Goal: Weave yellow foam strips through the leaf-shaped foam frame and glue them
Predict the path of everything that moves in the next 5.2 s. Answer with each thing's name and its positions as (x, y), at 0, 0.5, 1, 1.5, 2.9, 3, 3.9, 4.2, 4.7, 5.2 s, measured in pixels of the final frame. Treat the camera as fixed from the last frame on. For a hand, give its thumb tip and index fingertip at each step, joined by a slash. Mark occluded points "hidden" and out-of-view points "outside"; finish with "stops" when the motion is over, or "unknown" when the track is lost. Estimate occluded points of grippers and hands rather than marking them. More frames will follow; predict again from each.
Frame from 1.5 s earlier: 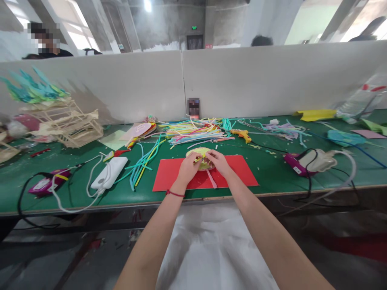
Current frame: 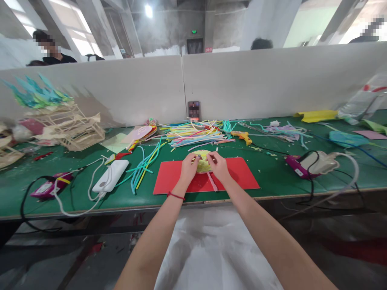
yellow foam strip: (201, 159) (202, 155) (203, 157) (203, 160) (202, 164) (202, 164) (204, 170) stops
left hand: (198, 157)/(201, 159) (202, 151)/(202, 155) (203, 155)/(203, 155) (200, 156)/(200, 157) (199, 165)/(202, 165) (199, 163)/(201, 164) (200, 163)/(201, 167) (201, 163)/(201, 168) (200, 162)/(201, 165) (199, 161)/(200, 164)
right hand: (208, 156)/(207, 158) (209, 157)/(206, 156) (207, 156)/(205, 158) (205, 157)/(205, 161) (204, 161)/(206, 165) (204, 161)/(206, 165) (205, 158)/(203, 157) (202, 163)/(202, 161) (204, 160)/(206, 160) (204, 159)/(207, 159)

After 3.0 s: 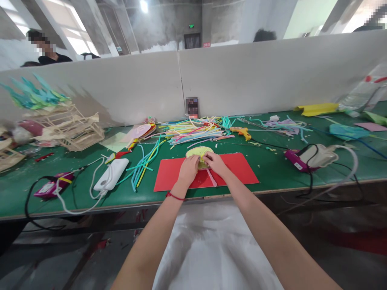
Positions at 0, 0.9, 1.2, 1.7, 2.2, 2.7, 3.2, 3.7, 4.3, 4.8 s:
right hand: (203, 158)/(205, 162) (204, 154)/(202, 154) (201, 159)/(201, 158) (203, 157)/(205, 156) (203, 155)/(206, 156) (202, 155)/(206, 155) (203, 155)/(206, 156) (203, 155)/(206, 156) (204, 153)/(204, 153) (201, 157)/(199, 153)

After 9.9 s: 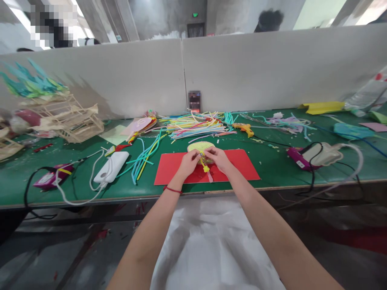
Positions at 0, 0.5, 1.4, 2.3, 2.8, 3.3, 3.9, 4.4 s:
yellow foam strip: (204, 164) (204, 161) (203, 162) (203, 162) (206, 160) (211, 160) (206, 155) (203, 154)

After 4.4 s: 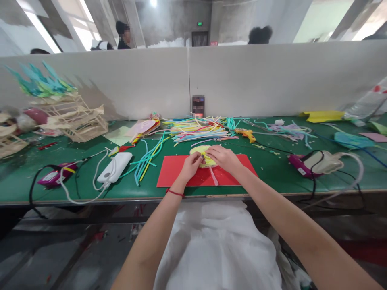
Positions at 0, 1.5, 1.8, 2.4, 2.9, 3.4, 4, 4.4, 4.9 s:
right hand: (208, 155)/(205, 155) (206, 155)/(204, 157) (206, 155)/(204, 157) (207, 156)/(205, 159) (207, 157)/(206, 158) (206, 157)/(206, 162) (207, 157)/(209, 163) (208, 158)/(208, 163) (210, 158)/(207, 158)

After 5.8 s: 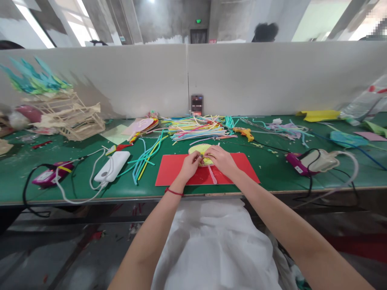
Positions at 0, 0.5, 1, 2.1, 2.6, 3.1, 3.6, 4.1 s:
yellow foam strip: (204, 157) (206, 146) (214, 151) (215, 151) (214, 150) (211, 152) (209, 155) (210, 157)
left hand: (202, 156)/(202, 161) (197, 149)/(198, 152) (205, 155)/(205, 158) (206, 153)/(206, 161) (203, 151)/(204, 159) (203, 151)/(203, 159) (205, 154)/(205, 161) (209, 155)/(207, 162)
right hand: (206, 155)/(204, 157) (208, 148)/(207, 152) (207, 150)/(206, 151) (208, 149)/(206, 149) (206, 151)/(206, 151) (215, 150)/(212, 148) (212, 157)/(207, 156) (214, 156)/(211, 157)

